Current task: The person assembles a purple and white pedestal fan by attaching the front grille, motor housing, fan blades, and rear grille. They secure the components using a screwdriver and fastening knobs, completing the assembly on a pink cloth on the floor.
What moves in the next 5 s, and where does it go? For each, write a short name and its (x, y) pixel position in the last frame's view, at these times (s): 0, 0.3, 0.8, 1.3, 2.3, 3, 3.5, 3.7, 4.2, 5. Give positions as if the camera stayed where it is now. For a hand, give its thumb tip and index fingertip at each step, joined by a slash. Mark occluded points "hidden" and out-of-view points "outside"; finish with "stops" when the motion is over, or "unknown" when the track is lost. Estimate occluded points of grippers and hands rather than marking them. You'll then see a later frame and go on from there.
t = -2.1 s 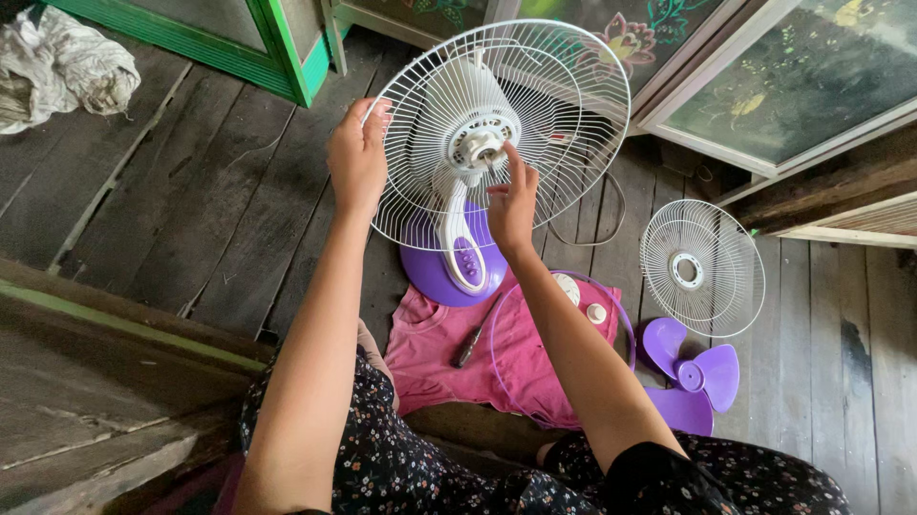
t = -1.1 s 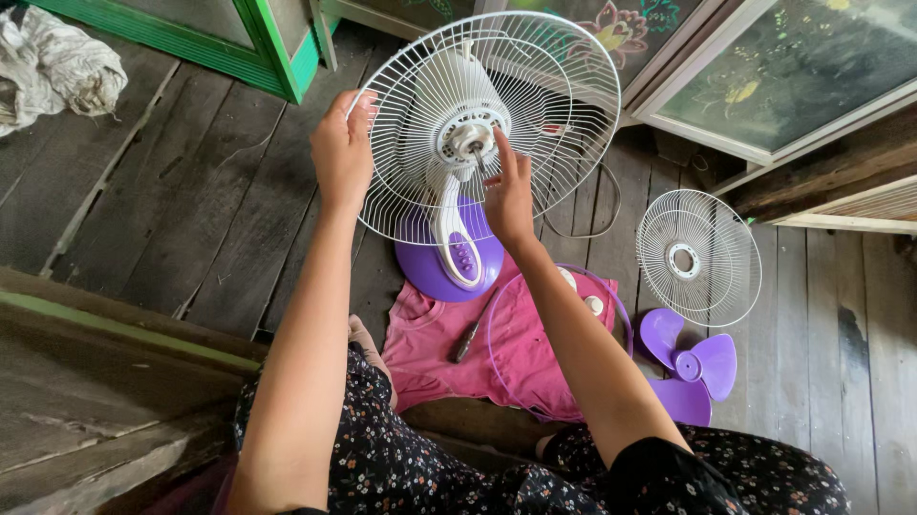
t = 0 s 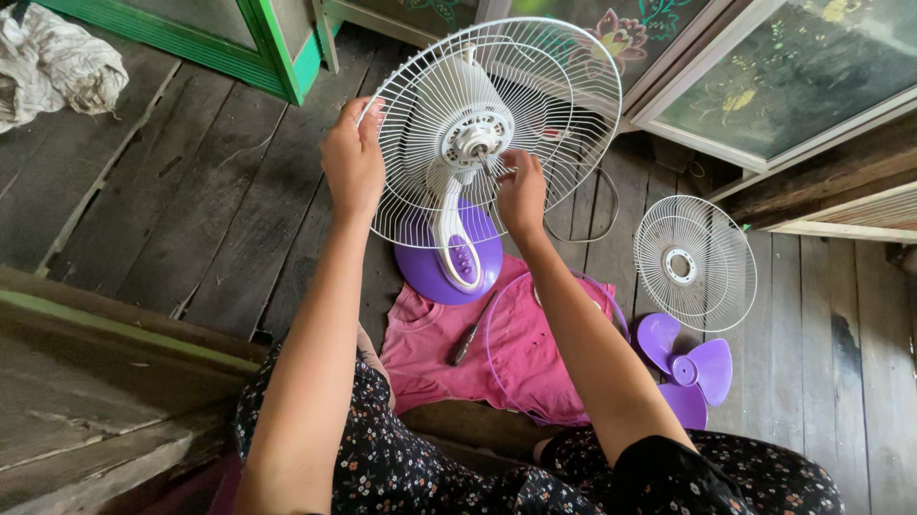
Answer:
left hand: (375, 107)/(379, 101) (373, 112)/(378, 103) (373, 115)/(375, 108) (378, 119)/(378, 114) (378, 123)/(372, 133) (369, 130)/(371, 128) (370, 136)/(374, 128) (373, 126)/(371, 117) (376, 109)/(383, 101) (372, 106)/(384, 87)
right hand: (511, 178)/(501, 156) (465, 165)/(489, 137) (456, 152)/(487, 131) (458, 143)/(489, 136) (459, 145)/(489, 143) (483, 193)/(502, 162) (475, 195)/(503, 157) (480, 209)/(489, 174) (479, 220)/(484, 182) (536, 246)/(530, 228)

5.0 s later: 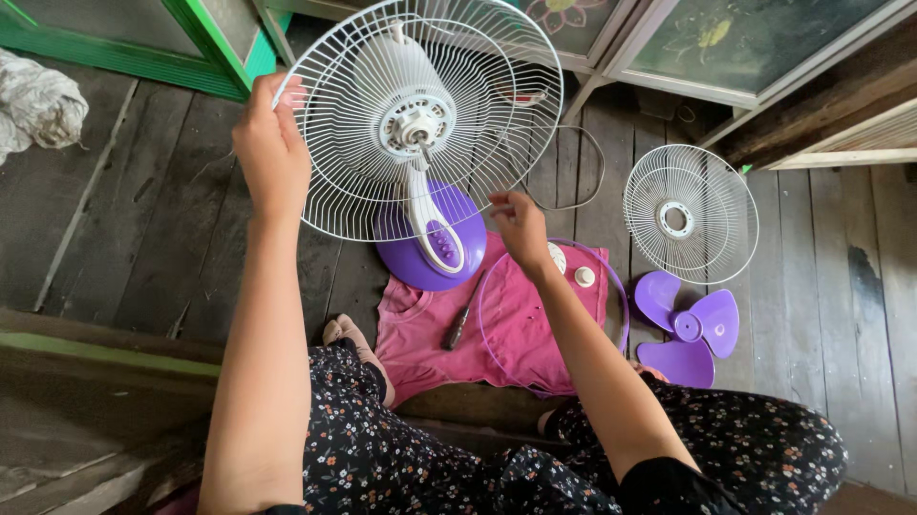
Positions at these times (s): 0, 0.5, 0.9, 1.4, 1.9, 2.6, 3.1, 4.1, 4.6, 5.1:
purple three-blade fan propeller: (688, 326) (688, 326) (688, 326) (688, 326) (688, 326) (678, 318) (654, 282) (531, 233) (482, 203) (492, 203)
left hand: (285, 101)/(292, 78) (373, 161)/(380, 129) (527, 285)/(534, 277) (519, 325)/(525, 318) (524, 326)/(528, 321) (527, 318)/(532, 313) (535, 296)/(538, 301) (542, 305)/(542, 247) (474, 246)/(469, 232) (374, 143)/(373, 96)
right hand: (501, 216)/(493, 199) (565, 314)/(562, 302) (590, 328)/(586, 318) (665, 312)/(666, 316) (692, 344)/(702, 346) (694, 343)/(697, 337) (703, 313)/(693, 309) (554, 277)/(557, 249) (484, 234)/(520, 179) (500, 206)/(472, 200)

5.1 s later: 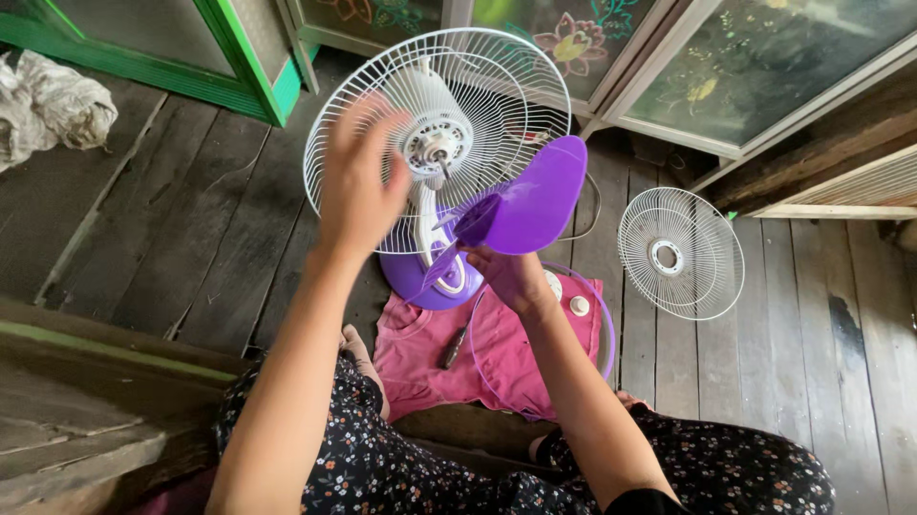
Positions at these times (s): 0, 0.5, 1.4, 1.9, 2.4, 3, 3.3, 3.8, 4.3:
purple and white pedestal fan with rear grille: (437, 147) (437, 151) (466, 157) (492, 163) (494, 165) (513, 177) (525, 192) (534, 197) (532, 199)
purple three-blade fan propeller: (494, 222) (486, 228) (528, 207) (558, 209) (568, 205) (584, 204) (604, 222) (615, 233) (599, 243)
left hand: (395, 156)/(400, 114) (362, 118)/(350, 97) (454, 144)/(443, 130) (505, 200)/(509, 133) (505, 232)/(524, 148) (527, 252)/(550, 177) (565, 293)/(584, 203) (585, 317)/(580, 206) (550, 312)/(572, 215)
right hand: (502, 224)/(476, 217) (465, 261)/(473, 232) (527, 224)/(523, 203) (559, 247)/(552, 211) (566, 233)/(576, 204) (565, 227)/(585, 202) (586, 248)/(583, 224) (592, 264)/(577, 239) (572, 266)/(567, 234)

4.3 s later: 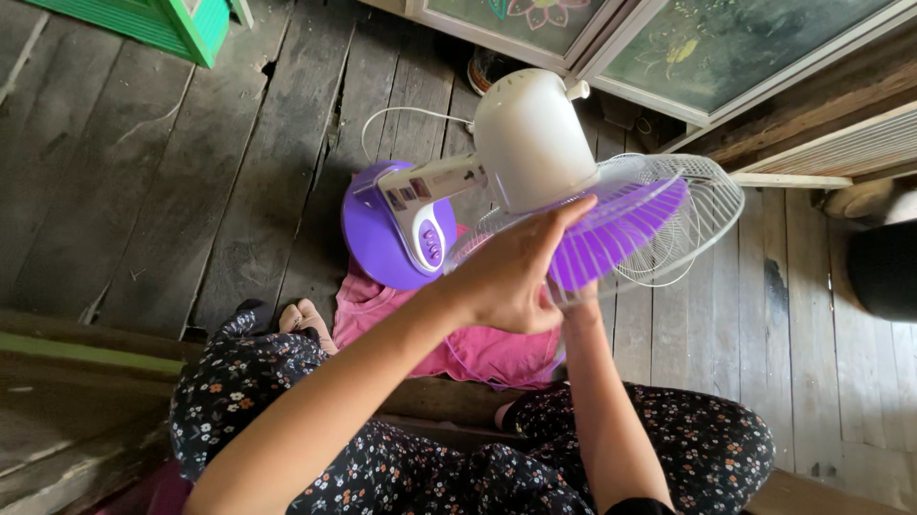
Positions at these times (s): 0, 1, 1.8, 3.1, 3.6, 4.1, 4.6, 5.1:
purple and white pedestal fan with rear grille: (530, 175) (452, 106) (465, 89) stops
purple three-blade fan propeller: (605, 229) (450, 136) stops
thin purple grille rim ring: (509, 318) (509, 318) (509, 318) (515, 311) (566, 277) (640, 251) (570, 251) (484, 172)
left hand: (556, 307)/(591, 204) (330, 96)/(357, 47) (409, 147)/(431, 103) (459, 360)/(464, 354) (559, 339)/(562, 327) (608, 259)/(614, 247) (571, 209)/(568, 179) (378, 102)/(377, 68)
right hand: (569, 249)/(563, 214) (453, 170)/(480, 127) (539, 271)/(542, 253) (498, 392)/(493, 388) (565, 340)/(560, 332) (679, 256)/(688, 239) (676, 250)/(687, 233) (616, 223)/(619, 214)

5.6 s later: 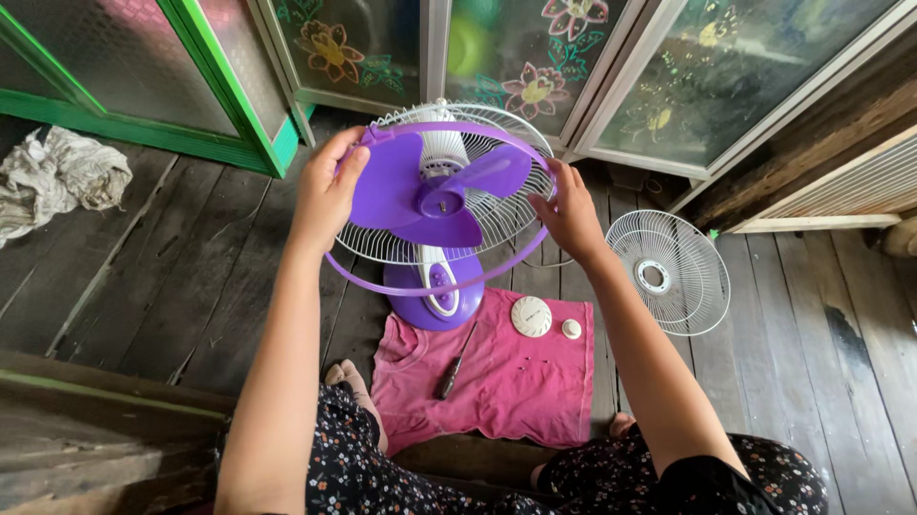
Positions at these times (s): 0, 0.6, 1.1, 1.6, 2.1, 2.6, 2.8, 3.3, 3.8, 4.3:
thin purple grille rim ring: (437, 209) (442, 181) (438, 186) (439, 184) (439, 184) (437, 183) (435, 183) (435, 182) (441, 186) (485, 306)
left hand: (365, 150)/(368, 133) (366, 120)/(362, 103) (370, 130)/(365, 113) (371, 131)/(367, 114) (363, 139)/(364, 122) (339, 153)/(337, 140) (325, 163)/(318, 161) (320, 172)/(312, 169) (319, 163)/(314, 163) (443, 246)/(449, 240)
right hand: (532, 197)/(545, 166) (553, 151)/(557, 145) (546, 159)/(548, 153) (542, 159)/(544, 152) (544, 159)/(548, 159) (544, 174)/(549, 168) (547, 184)/(552, 179) (551, 189)/(555, 186) (557, 189)/(562, 189) (573, 323)/(573, 325)

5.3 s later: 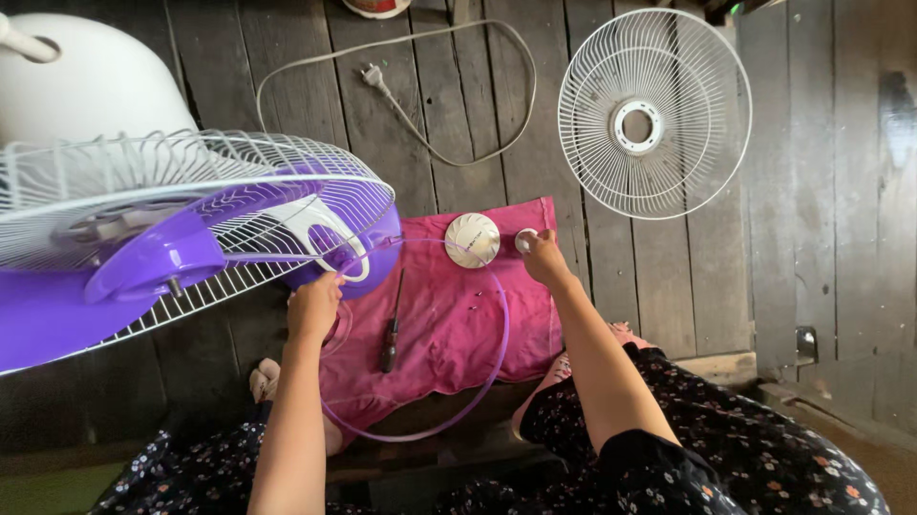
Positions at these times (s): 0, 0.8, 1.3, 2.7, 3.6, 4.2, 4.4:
purple and white pedestal fan with rear grille: (143, 207) (143, 207) (143, 207) (102, 170) (110, 158) stops
purple three-blade fan propeller: (155, 260) (155, 260) (155, 260) (148, 214) (157, 210) stops
thin purple grille rim ring: (405, 339) (429, 321) (445, 310) stops
small white blade fastening knob: (526, 240) (546, 254) (432, 243) (222, 239) (228, 244) (216, 237) (219, 234)
left hand: (334, 286)/(341, 281) (365, 265)/(360, 251) (273, 300)/(275, 278) (119, 248)/(89, 191) (139, 246)/(95, 181) (126, 236)/(102, 178) (137, 239)/(106, 180)
right hand: (525, 249)/(519, 228) (539, 256)/(549, 243) (421, 257)/(435, 236) (180, 263)/(211, 243) (197, 262)/(230, 245) (190, 265)/(217, 248) (188, 252)/(214, 236)

